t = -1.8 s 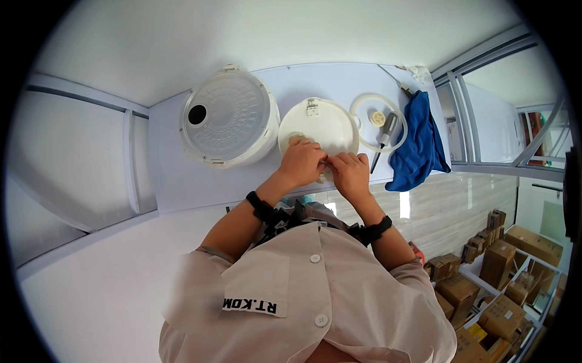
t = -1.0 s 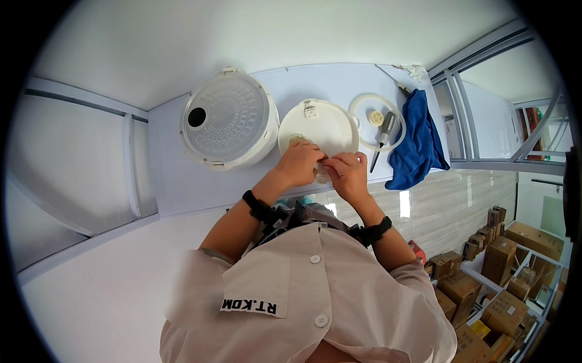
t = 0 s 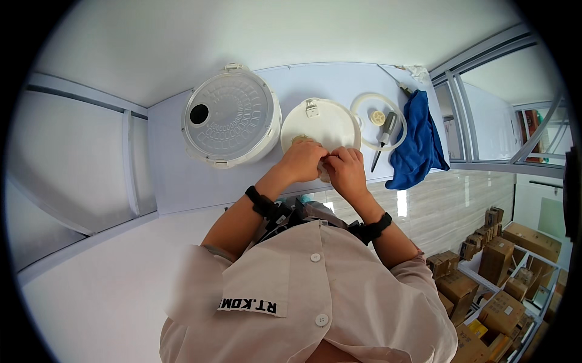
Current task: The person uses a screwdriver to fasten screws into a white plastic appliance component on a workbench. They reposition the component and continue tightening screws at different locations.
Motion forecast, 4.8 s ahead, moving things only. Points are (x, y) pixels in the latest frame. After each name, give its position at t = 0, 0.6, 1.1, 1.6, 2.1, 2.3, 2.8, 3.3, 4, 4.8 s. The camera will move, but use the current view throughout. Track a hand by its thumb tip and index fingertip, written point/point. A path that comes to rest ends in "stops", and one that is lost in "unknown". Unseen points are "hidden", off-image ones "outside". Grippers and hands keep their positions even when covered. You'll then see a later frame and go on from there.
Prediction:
gray-handled screwdriver: (386, 134) (386, 134) (386, 134) (385, 135) (374, 135) (370, 136) (394, 137) (375, 165) (367, 166) (357, 165)
left hand: (316, 172)/(322, 160) (321, 164)/(323, 160) (322, 163)/(324, 160) (324, 162)/(329, 158) (332, 163)/(329, 158) (333, 161)/(329, 158) (334, 161)/(331, 159) (330, 163)/(330, 159) stops
right hand: (327, 165)/(326, 161) (329, 166)/(328, 162) (335, 163)/(335, 159) (376, 139)/(390, 131) (367, 144)/(377, 138) (363, 145)/(373, 140) (378, 139)/(390, 131) (357, 169)/(367, 155) (351, 170)/(362, 156) (333, 163)/(360, 143)

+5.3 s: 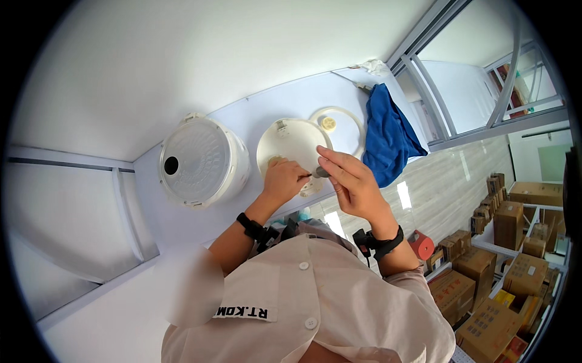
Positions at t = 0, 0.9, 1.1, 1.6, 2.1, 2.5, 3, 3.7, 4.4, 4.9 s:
gray-handled screwdriver: (321, 172) (330, 180) (330, 187) (326, 184) (323, 186) (329, 180) (328, 184) (327, 177) stops
right hand: (327, 179)/(318, 162) (335, 186)/(340, 167) (328, 197)/(333, 172) (324, 190)/(331, 168) (321, 192)/(325, 170) (326, 189)/(335, 169) (329, 190)/(333, 174) (330, 181)/(334, 171) (328, 183)/(328, 170) (329, 190)/(322, 174)

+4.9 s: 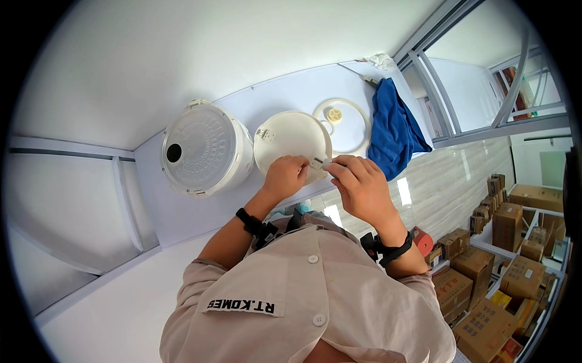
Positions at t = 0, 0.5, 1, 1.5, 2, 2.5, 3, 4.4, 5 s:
gray-handled screwdriver: (330, 165) (328, 168) (330, 161) (347, 153) (349, 154) (345, 161) (341, 161) (337, 164) (335, 165)
left hand: (306, 168)/(305, 166) (309, 166)/(307, 162) (307, 168)/(309, 165) (307, 170)/(308, 167) (308, 171)/(309, 167) (309, 168)/(308, 165) (310, 164)/(313, 161) stops
right hand: (335, 182)/(329, 165) (321, 179)/(324, 154) (332, 163)/(335, 142) (354, 149)/(361, 134) (354, 150)/(361, 135) (352, 161)/(359, 146) (346, 164)/(353, 149) (346, 172)/(336, 157) (334, 172)/(341, 157)

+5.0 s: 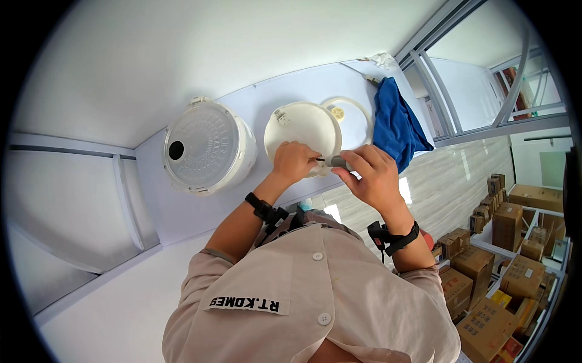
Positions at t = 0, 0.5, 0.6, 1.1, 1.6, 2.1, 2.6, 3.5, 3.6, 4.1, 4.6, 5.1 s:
round white plastic appliance lid: (303, 139) (305, 138) (305, 138) (302, 139) (303, 140) (302, 144) (296, 142) (297, 150) stops
gray-handled screwdriver: (338, 162) (343, 162) (345, 161) (346, 167) (347, 166) (350, 166) (349, 167) (352, 164) (352, 164) (350, 163) stops
right hand: (337, 170)/(344, 155) (344, 170)/(352, 148) (347, 171)/(354, 150) (349, 176)/(354, 158) (350, 170)/(358, 151) (353, 174)/(363, 152) (352, 179)/(360, 160) (358, 175)/(363, 159) (357, 174)/(362, 158) (356, 170)/(366, 162) (350, 176)/(359, 157) (349, 170)/(356, 158)

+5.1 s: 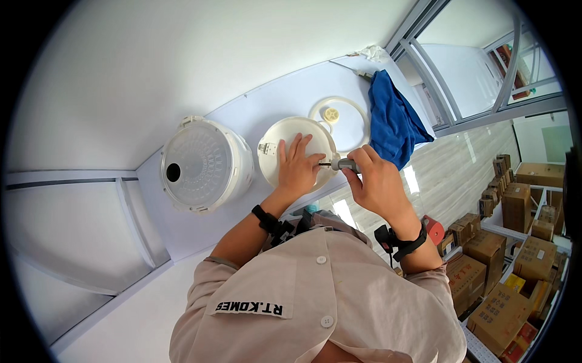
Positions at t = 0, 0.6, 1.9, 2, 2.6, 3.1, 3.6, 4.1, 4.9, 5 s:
round white plastic appliance lid: (297, 154) (295, 157) (309, 172) (311, 170) (324, 170) stops
gray-handled screwdriver: (344, 164) (358, 157) (349, 163) (352, 163) (366, 167) (365, 166) stops
left hand: (317, 168)/(323, 157) (317, 172)/(319, 155) (300, 149)/(299, 138) (290, 134)/(287, 125) (291, 124)/(288, 119) (294, 122)/(294, 120) (301, 154)/(303, 152) (299, 159)/(300, 156) (295, 159)/(295, 156) (295, 159)/(295, 156)
right hand: (347, 174)/(353, 161) (364, 160)/(375, 147) (344, 169)/(346, 160) (345, 168)/(348, 160) (359, 171)/(362, 163) (358, 170)/(361, 164) (357, 168)/(361, 160) stops

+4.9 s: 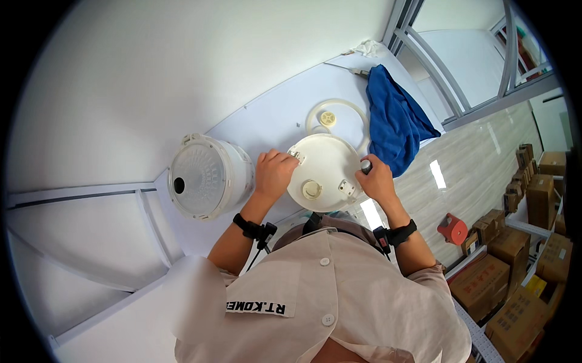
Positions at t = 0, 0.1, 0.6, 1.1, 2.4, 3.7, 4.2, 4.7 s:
gray-handled screwdriver: (365, 167) (365, 167) (363, 167) (363, 167) (330, 173) (319, 168) (305, 168) (297, 168)
right hand: (359, 170)/(362, 161) (359, 171)/(362, 161) (357, 171)/(361, 162) (357, 171)/(361, 161) (318, 189)/(326, 159) (316, 177)/(321, 155) (300, 178)/(303, 151) (299, 177)/(288, 153)

